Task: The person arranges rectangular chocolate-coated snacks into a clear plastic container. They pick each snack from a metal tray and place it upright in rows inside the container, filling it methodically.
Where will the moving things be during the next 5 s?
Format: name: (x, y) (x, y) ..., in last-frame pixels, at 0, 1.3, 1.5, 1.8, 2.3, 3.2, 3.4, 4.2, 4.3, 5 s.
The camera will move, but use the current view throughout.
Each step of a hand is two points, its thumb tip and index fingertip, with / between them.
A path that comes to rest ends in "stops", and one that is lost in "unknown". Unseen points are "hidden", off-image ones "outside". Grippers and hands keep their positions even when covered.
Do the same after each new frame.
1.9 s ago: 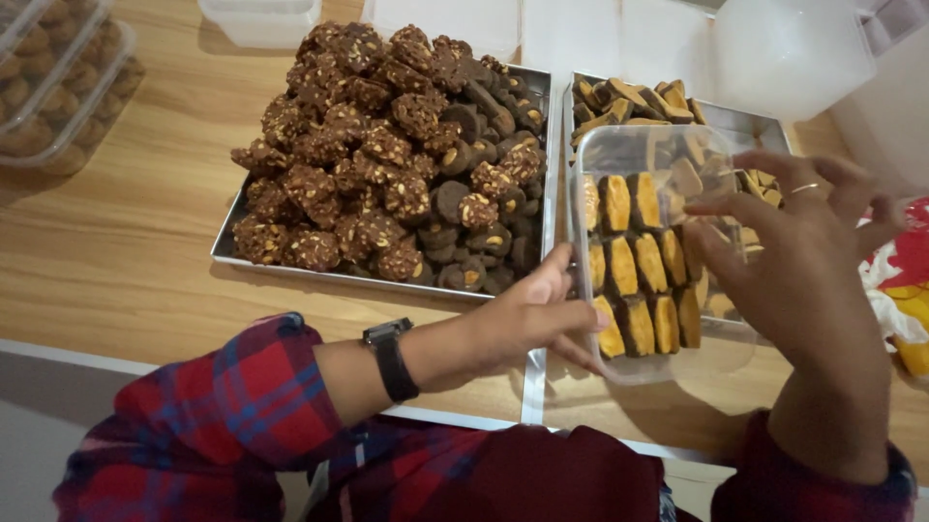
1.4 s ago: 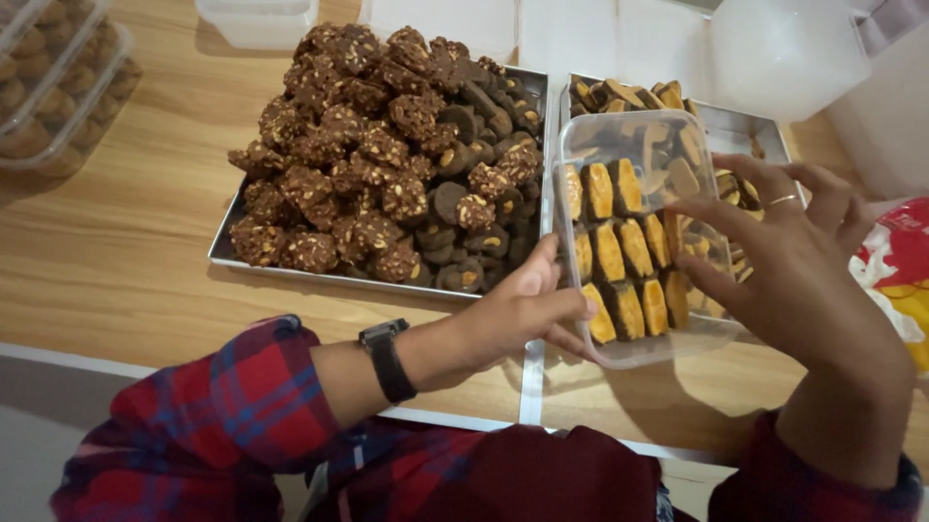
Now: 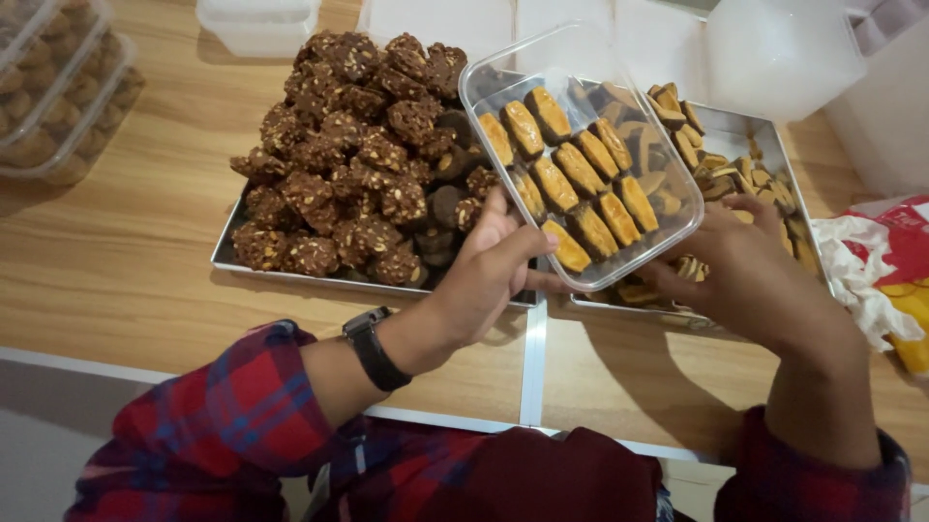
clear plastic container: (581, 157) (579, 159) (583, 164) (615, 199) (671, 271) (638, 206) (585, 146) (638, 189) (644, 196) (651, 217)
chocolate-edged golden snack: (614, 144) (612, 145) (618, 150) (647, 188) (698, 272) (672, 193) (622, 126) (675, 175) (681, 184) (687, 209)
chocolate-edged golden snack: hidden hidden hidden (804, 201) (695, 207) (651, 143) (586, 83) (642, 135) stops
left hand: (554, 236)/(541, 179) (552, 240)/(542, 181) (556, 244)/(544, 186) (580, 273)/(573, 212) (611, 344)/(572, 255) (604, 278)/(596, 216) (558, 227)/(548, 162) (557, 252)/(600, 212) (559, 253)/(606, 221) (583, 292)/(604, 218)
right hand: (645, 277)/(635, 259) (660, 290)/(661, 271) (668, 281)/(671, 264) (822, 205)/(842, 177) (691, 207)/(709, 187) (824, 153)/(828, 130) (698, 233)/(688, 211) (644, 280)/(644, 194) (653, 266)/(671, 183) (737, 196)/(732, 183)

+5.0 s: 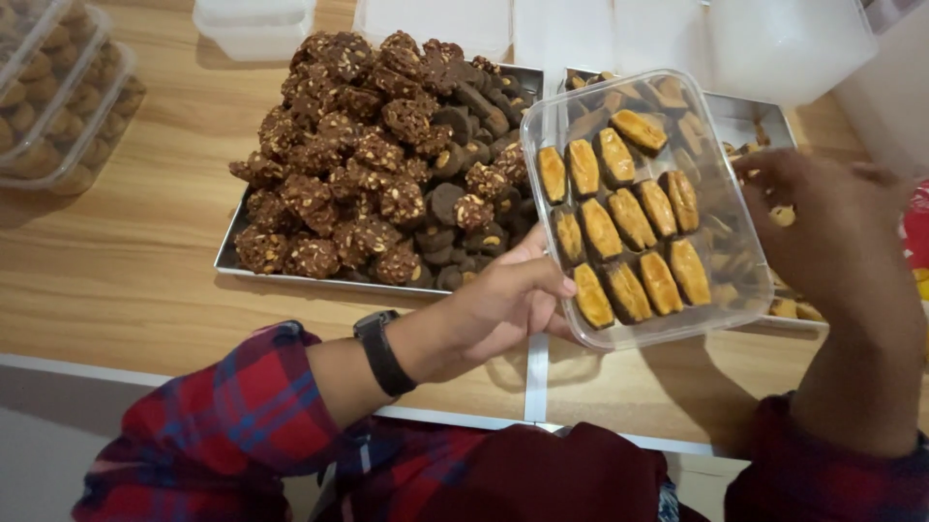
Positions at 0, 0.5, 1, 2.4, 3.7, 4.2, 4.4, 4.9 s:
clear plastic container: (646, 210) (635, 194) (625, 191) (670, 277) (638, 229) (550, 144) (588, 166) (614, 195)
chocolate-edged golden snack: (682, 200) (676, 187) (662, 178) (684, 281) (674, 223) (582, 123) (623, 153) (651, 189)
chocolate-edged golden snack: (639, 130) (637, 135) (617, 130) (686, 219) (653, 167) (544, 80) (594, 102) (627, 134)
chocolate-edged golden snack: hidden hidden hidden (643, 202) (571, 142) (459, 83) (506, 91) (543, 112)
left hand: (577, 289)/(599, 213) (594, 296)/(561, 198) (578, 286)/(582, 198) (603, 351)/(568, 263) (601, 306)/(585, 219) (528, 230)/(510, 146) (547, 253)/(545, 176) (560, 282)/(560, 190)
right hand: (738, 184)/(733, 170) (743, 177)/(745, 170) (725, 246)/(708, 223) (635, 218)/(650, 191) (760, 167)/(717, 149) (643, 240)/(654, 210) (679, 233)/(647, 223) (687, 230)/(684, 204)

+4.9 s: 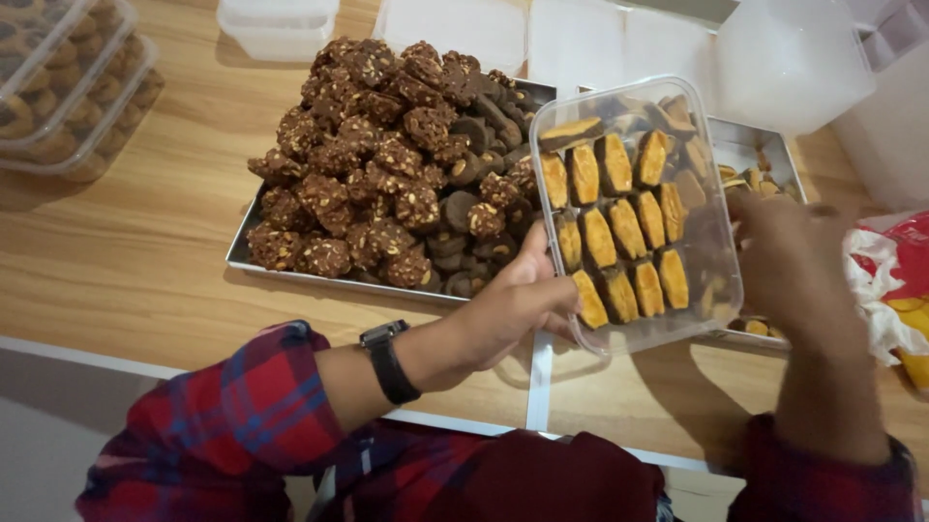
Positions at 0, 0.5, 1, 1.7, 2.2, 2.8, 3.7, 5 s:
clear plastic container: (636, 216) (668, 290) (669, 296) (662, 284) (664, 287) (663, 292) (658, 282) (615, 182)
chocolate-edged golden snack: (672, 212) (702, 295) (699, 303) (692, 289) (693, 291) (694, 298) (689, 287) (653, 180)
chocolate-edged golden snack: (652, 158) (692, 243) (694, 252) (683, 237) (685, 237) (684, 241) (670, 232) (619, 127)
chocolate-edged golden snack: (570, 132) (634, 197) (636, 202) (626, 195) (628, 195) (629, 200) (622, 195) (546, 109)
chocolate-edged golden snack: hidden (703, 209) (692, 215) (675, 202) (678, 203) (677, 207) (667, 199) (605, 91)
left hand: (580, 297)/(580, 208) (607, 354)/(573, 267) (606, 352)/(576, 270) (603, 342)/(571, 262) (605, 345)/(571, 264) (602, 350)/(581, 266) (601, 341)/(569, 261) (570, 267)/(572, 189)
right hand: (699, 253)/(696, 228) (699, 216)/(713, 206) (695, 225)/(694, 208) (700, 248)/(715, 219) (703, 251)/(707, 224) (706, 252)/(701, 215) (698, 243)/(685, 226) (710, 245)/(699, 209)

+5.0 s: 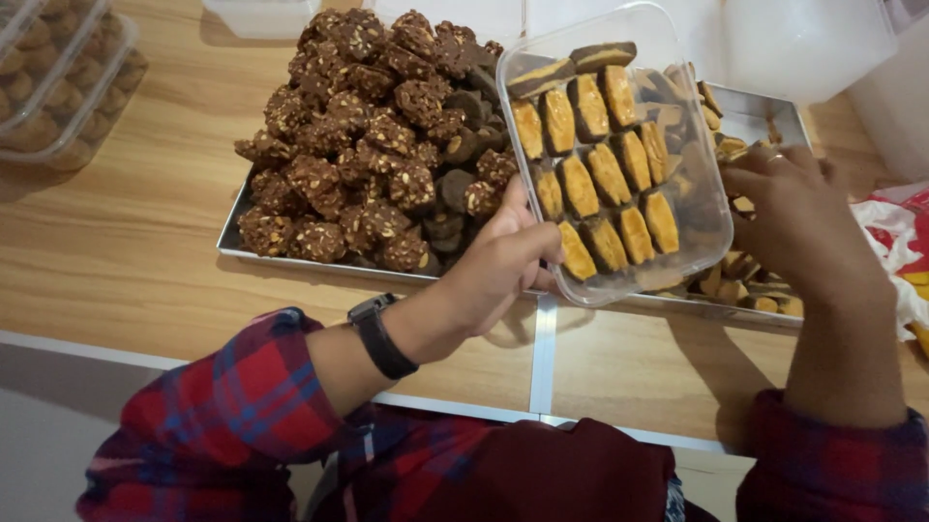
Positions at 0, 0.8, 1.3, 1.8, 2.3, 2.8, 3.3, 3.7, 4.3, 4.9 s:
clear plastic container: (614, 155) (652, 223) (665, 236) (656, 229) (654, 233) (618, 171) (616, 154) (617, 160) (586, 140) (594, 145)
chocolate-edged golden snack: (655, 152) (682, 220) (695, 233) (687, 228) (683, 230) (651, 158) (655, 149) (658, 151) (627, 119) (636, 123)
chocolate-edged golden snack: (618, 96) (660, 165) (672, 177) (661, 172) (657, 176) (614, 109) (619, 91) (623, 91) (583, 69) (593, 66)
chocolate-edged golden snack: (540, 78) (599, 138) (612, 148) (602, 143) (599, 146) (537, 97) (538, 77) (542, 78) (501, 68) (509, 64)
chocolate-edged golden snack: (602, 57) (651, 125) (664, 141) (651, 135) (646, 140) (590, 77) (598, 52) (601, 51) (552, 40) (560, 38)
chocolate-edged golden snack: hidden (704, 161) (698, 166) (680, 170) (672, 172) (632, 105) (640, 84) (643, 85) (601, 62) (614, 58)
left hand: (567, 247)/(569, 164) (608, 309)/(584, 213) (619, 315)/(566, 226) (606, 309)/(600, 222) (601, 307)/(602, 227) (582, 245)/(576, 180) (566, 243)/(565, 155) (567, 246)/(567, 159) (546, 228)/(544, 146) (558, 234)/(530, 140)
right hand: (716, 222)/(705, 184) (719, 171)/(730, 159) (698, 164)/(741, 145) (695, 200)/(705, 173) (692, 200)/(685, 185) (840, 135)/(823, 123) (701, 225)/(690, 200) (676, 236)/(662, 216) (636, 277)/(644, 228) (713, 222)/(715, 206)

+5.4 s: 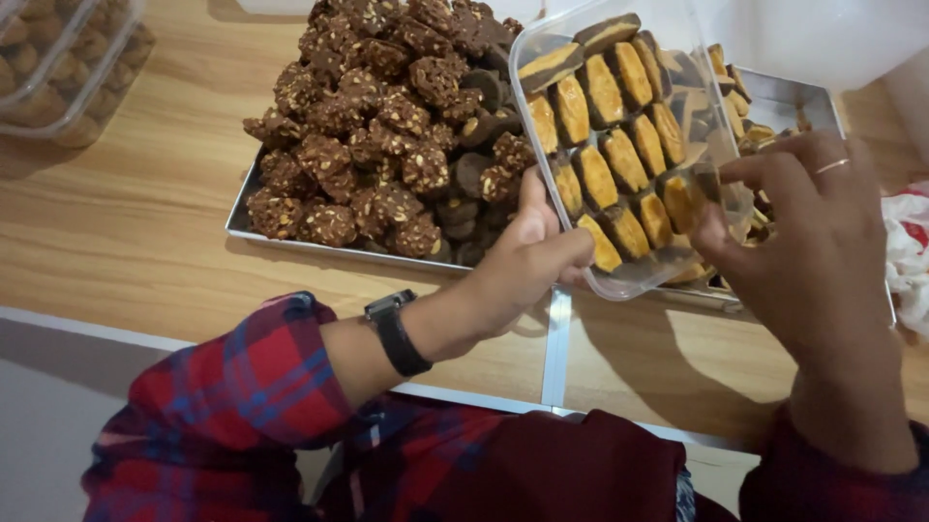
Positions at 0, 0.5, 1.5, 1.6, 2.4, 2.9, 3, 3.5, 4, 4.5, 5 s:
clear plastic container: (631, 145) (631, 146) (628, 155) (636, 161) (643, 165) (640, 171) (641, 174) (637, 178) stops
chocolate-edged golden snack: (668, 133) (667, 136) (664, 148) (672, 154) (682, 162) (681, 166) (681, 170) (676, 175) (684, 175) (680, 171) (675, 177)
chocolate-edged golden snack: (631, 75) (632, 78) (633, 91) (642, 97) (655, 101) (654, 106) (655, 110) (652, 117) stops
chocolate-edged golden snack: (550, 67) (551, 70) (555, 76) (565, 80) (575, 80) (578, 82) (579, 86) stops
chocolate-edged golden snack: (607, 32) (608, 36) (612, 50) (622, 56) (636, 57) (639, 67) (640, 71) (638, 79) stops
chocolate-edged golden snack: (652, 67) (654, 69) (653, 85) (661, 91) (675, 96) (674, 102) (675, 107) (671, 114) stops
chocolate-edged golden snack: (685, 200) (700, 192) (686, 212) (689, 219) (698, 225) (696, 229) (694, 233) (689, 238) stops
right hand: (710, 206)/(736, 175) (711, 192)/(741, 193) (699, 239)/(706, 184) (693, 245)/(692, 185) (700, 261)/(695, 192) (693, 272)/(698, 203) (698, 261)/(693, 202) (701, 260)/(679, 199) (693, 263)/(679, 201) (679, 264)/(685, 215) (700, 251)/(686, 208)

